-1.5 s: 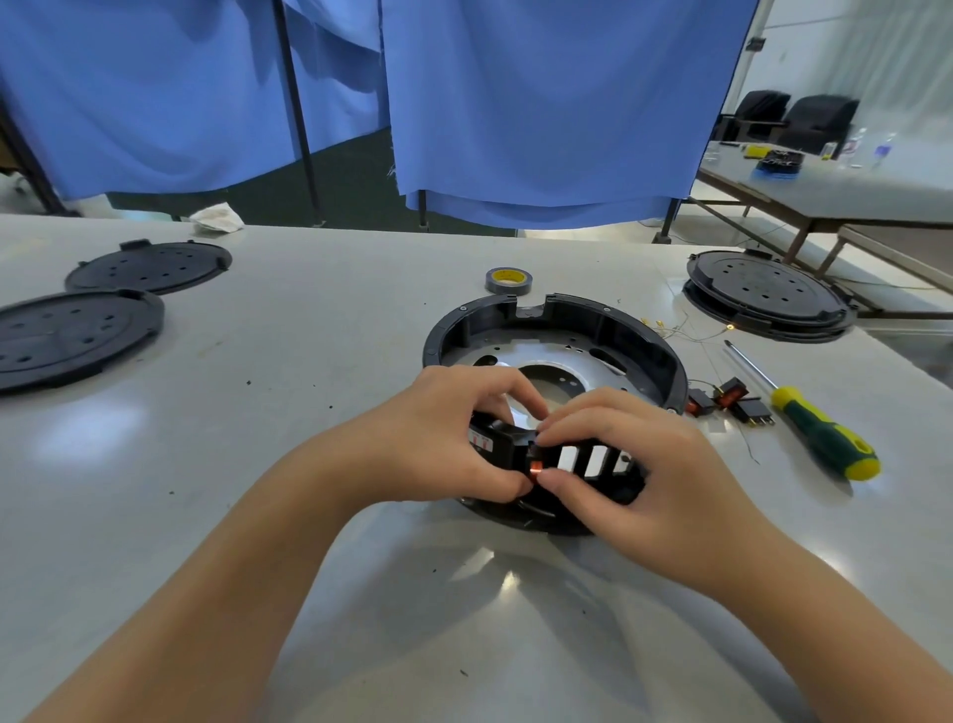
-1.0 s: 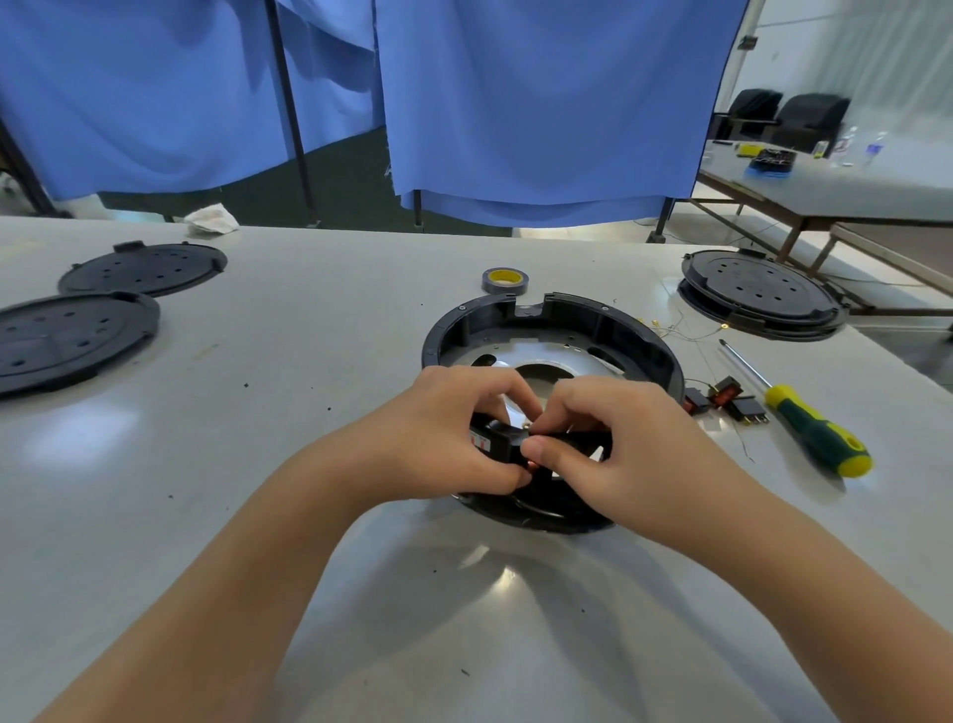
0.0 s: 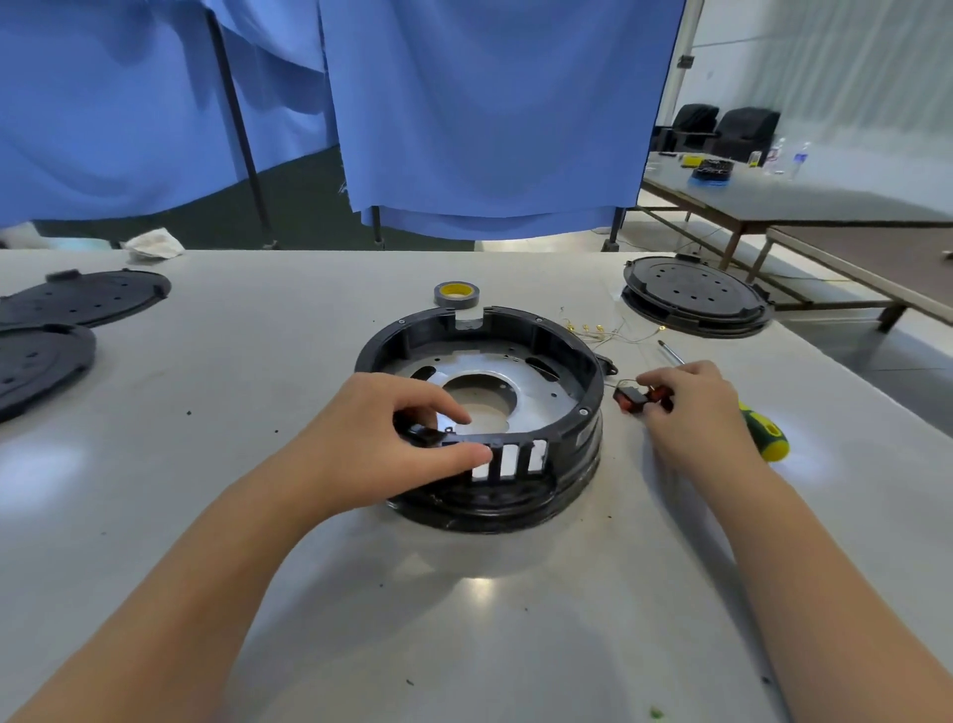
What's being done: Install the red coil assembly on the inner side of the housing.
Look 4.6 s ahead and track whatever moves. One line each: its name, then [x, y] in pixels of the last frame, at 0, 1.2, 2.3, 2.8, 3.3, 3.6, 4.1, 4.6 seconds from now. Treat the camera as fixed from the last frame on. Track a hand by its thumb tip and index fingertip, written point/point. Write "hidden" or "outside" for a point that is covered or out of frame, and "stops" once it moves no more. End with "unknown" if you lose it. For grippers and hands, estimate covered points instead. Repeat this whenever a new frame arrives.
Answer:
red and black rocker switch: [658, 395] [640, 346] [489, 465] [480, 476] [479, 472] [484, 472] [522, 411] [482, 435]
left hand: [489, 453]/[474, 430] [472, 471]/[491, 455] [490, 503]/[486, 448] [485, 511]/[489, 445] [486, 502]/[486, 400] [481, 503]/[485, 400] [459, 485]/[464, 426] [487, 444]/[476, 433]
right hand: [653, 401]/[639, 376] [651, 330]/[638, 344] [504, 489]/[487, 433] [490, 495]/[466, 456] [491, 491]/[463, 453] [494, 490]/[479, 451] [527, 440]/[519, 382] [485, 479]/[486, 385]

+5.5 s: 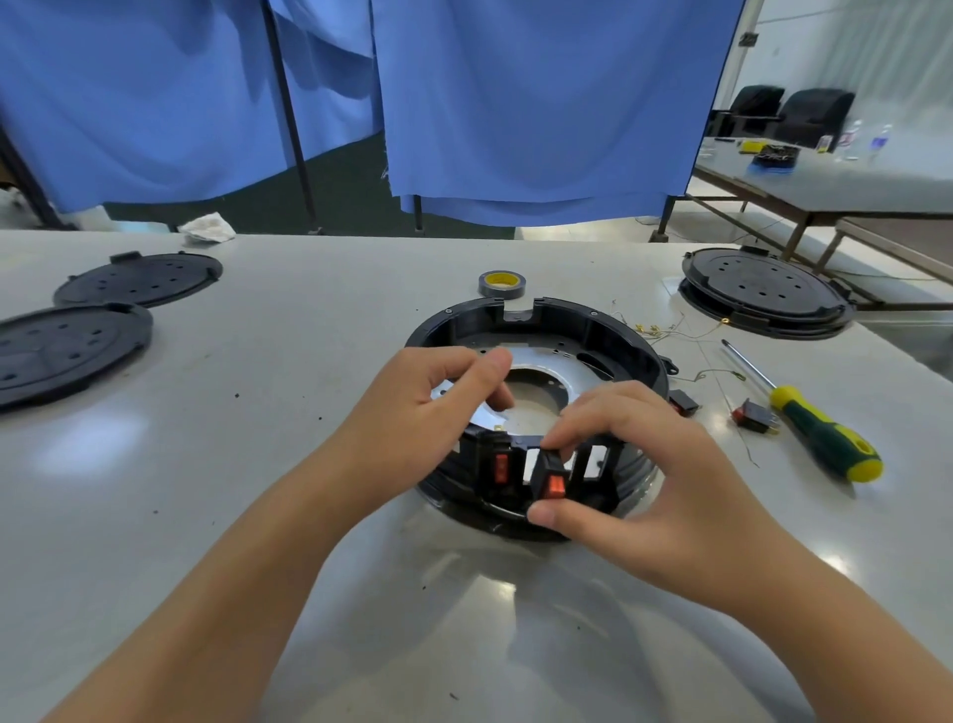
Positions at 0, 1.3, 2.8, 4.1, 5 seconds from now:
red and black rocker switch: [548, 477] [542, 477] [540, 466] [527, 471] [521, 461]
left hand: [502, 348]/[512, 401] [527, 506]/[534, 436] [532, 471]/[538, 460] [529, 456]/[526, 458] [558, 475]/[531, 447]
right hand: [537, 508]/[543, 449] [525, 514]/[531, 456] [544, 452]/[544, 449] [535, 455]/[535, 446] [661, 390]/[677, 366]

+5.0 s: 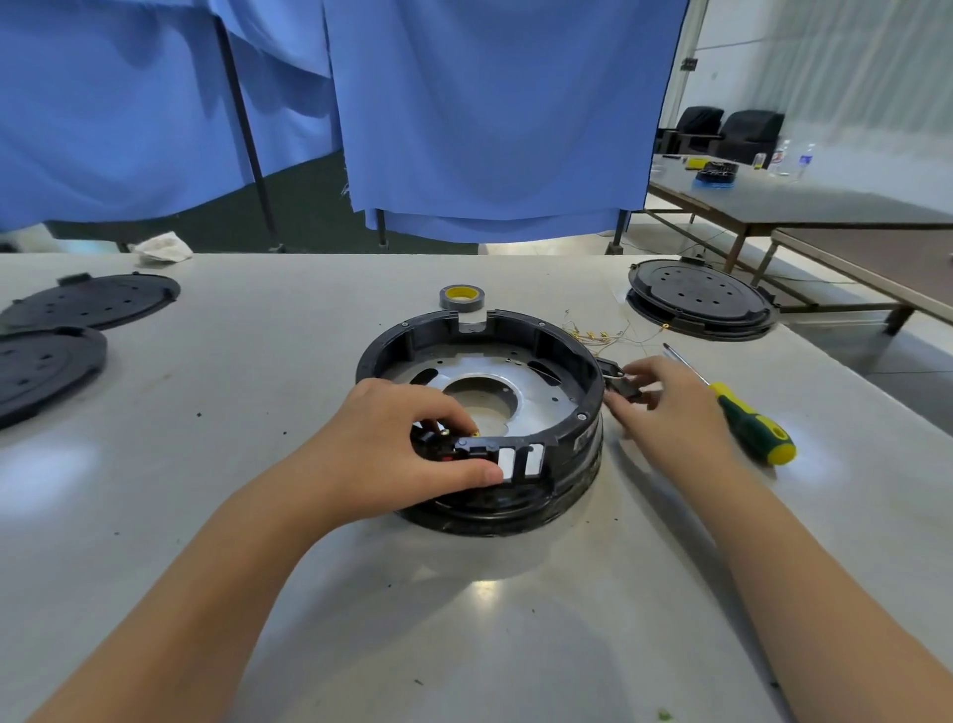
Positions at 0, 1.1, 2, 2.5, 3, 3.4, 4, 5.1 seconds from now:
red and black rocker switch: [624, 386] [501, 450] [517, 470] [510, 478] [508, 482] [508, 479] [505, 471] [505, 466]
left hand: [506, 470]/[485, 447] [521, 479]/[509, 437] [504, 496]/[504, 450] [510, 503]/[507, 452] [508, 500]/[515, 452] [513, 492]/[523, 453] [506, 477]/[517, 444] [490, 469]/[519, 446]
right hand: [606, 391]/[619, 368] [514, 461]/[488, 434] [524, 482]/[522, 466] [514, 490]/[513, 478] [510, 477]/[496, 465] [507, 473]/[494, 463] [501, 469]/[502, 406] [523, 474]/[504, 444]

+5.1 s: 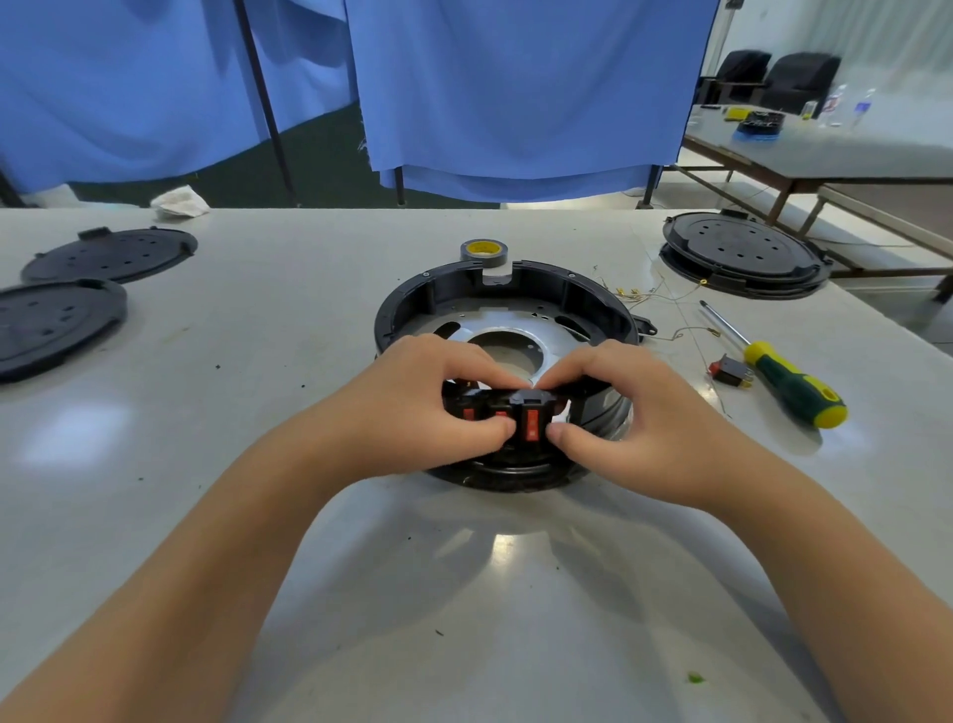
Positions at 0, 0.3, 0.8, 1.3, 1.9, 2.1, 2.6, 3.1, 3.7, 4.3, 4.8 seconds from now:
red and black rocker switch: [532, 420] [531, 421] [529, 420] [530, 421] [527, 422] [529, 421] [528, 422] hidden hidden hidden [496, 411]
red and black rocker switch: [730, 371] [730, 371] [730, 371] [730, 371] [730, 371] [730, 371] [730, 371] hidden hidden [660, 334] [605, 389]
left hand: [515, 424]/[547, 400] [527, 443]/[528, 383] [523, 428]/[527, 399] [529, 404]/[549, 394] [516, 404]/[532, 378] [499, 397]/[511, 389] [494, 394]/[502, 393] [563, 397]/[551, 399] [560, 397]/[551, 403] [525, 401]/[521, 399] [569, 397]/[578, 338]
right hand: [550, 429]/[531, 397] [539, 449]/[528, 392] [544, 431]/[532, 394] [538, 400]/[532, 396] [540, 407]/[533, 390] [532, 405]/[533, 396] [528, 402]/[532, 397] [702, 341]/[685, 343] [726, 387]/[705, 350] [672, 311]/[642, 305] [633, 373]/[576, 357]

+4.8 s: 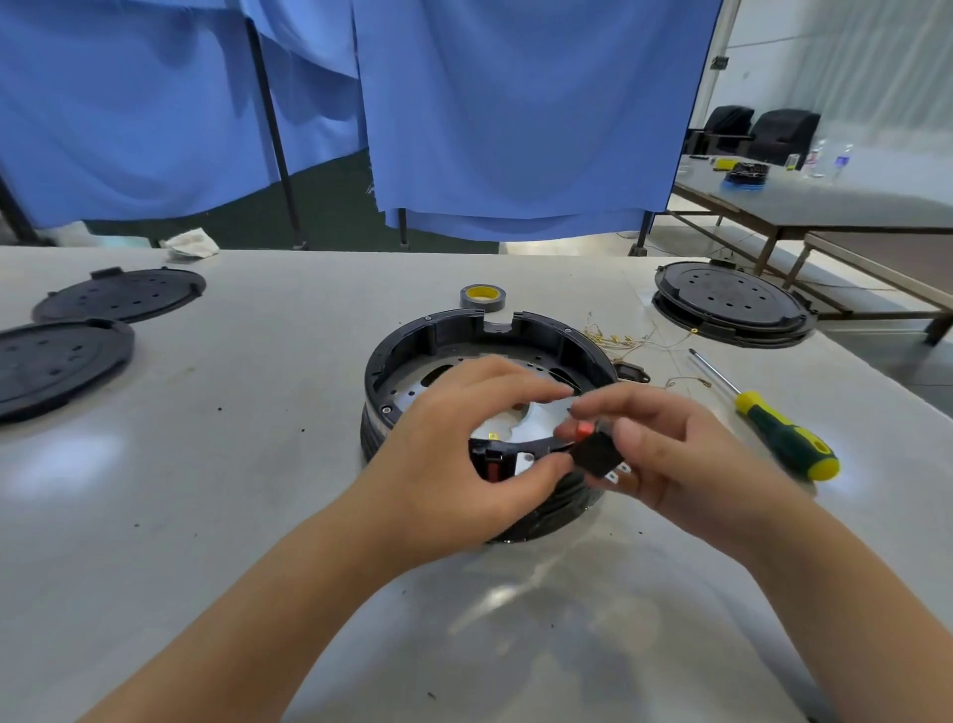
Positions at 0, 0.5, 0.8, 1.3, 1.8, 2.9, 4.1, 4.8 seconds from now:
red and black rocker switch: [596, 450] [587, 476] [572, 460] [550, 454] [561, 435] [525, 488] [524, 482] [522, 475]
left hand: [562, 452]/[571, 394] [591, 494]/[588, 449] [568, 468]/[570, 440] [540, 470]/[537, 465] [528, 489]/[521, 409] [518, 500]/[502, 450] [517, 491]/[524, 446] [510, 483]/[523, 450]
right hand: [621, 436]/[568, 414] [596, 428]/[556, 450] [582, 438]/[569, 433] [536, 495]/[524, 427] [567, 446]/[559, 411] [519, 489]/[530, 481] [518, 483]/[537, 473] [519, 473]/[535, 461]

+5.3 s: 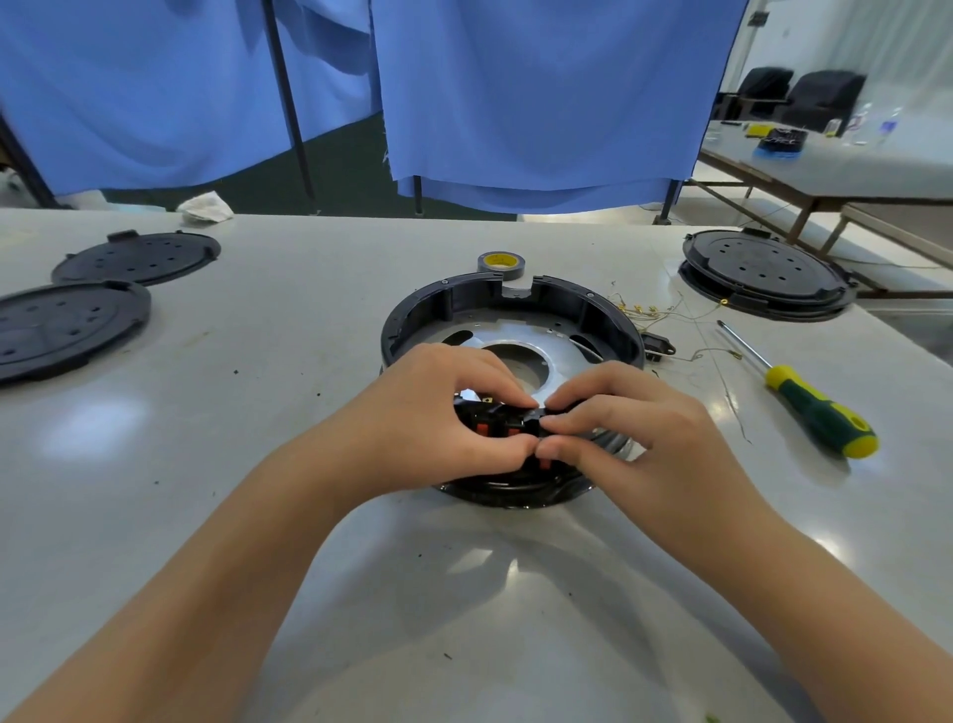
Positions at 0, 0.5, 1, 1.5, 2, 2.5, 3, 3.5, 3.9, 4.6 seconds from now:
left hand: [532, 441]/[548, 417] [536, 428]/[545, 414] [533, 443]/[540, 418] [536, 445]/[538, 420] [542, 416]/[557, 436] [513, 426]/[499, 400] [531, 417]/[522, 414] [525, 419]/[524, 403] [550, 420]/[530, 409] [430, 327]/[387, 269]
right hand: [545, 438]/[540, 427] [556, 431]/[548, 409] [557, 449]/[544, 405] [560, 445]/[545, 401] [550, 421]/[545, 409] [553, 424]/[550, 405] [531, 432]/[573, 414] [558, 421]/[569, 410] [559, 432]/[569, 410] [636, 348]/[638, 316]

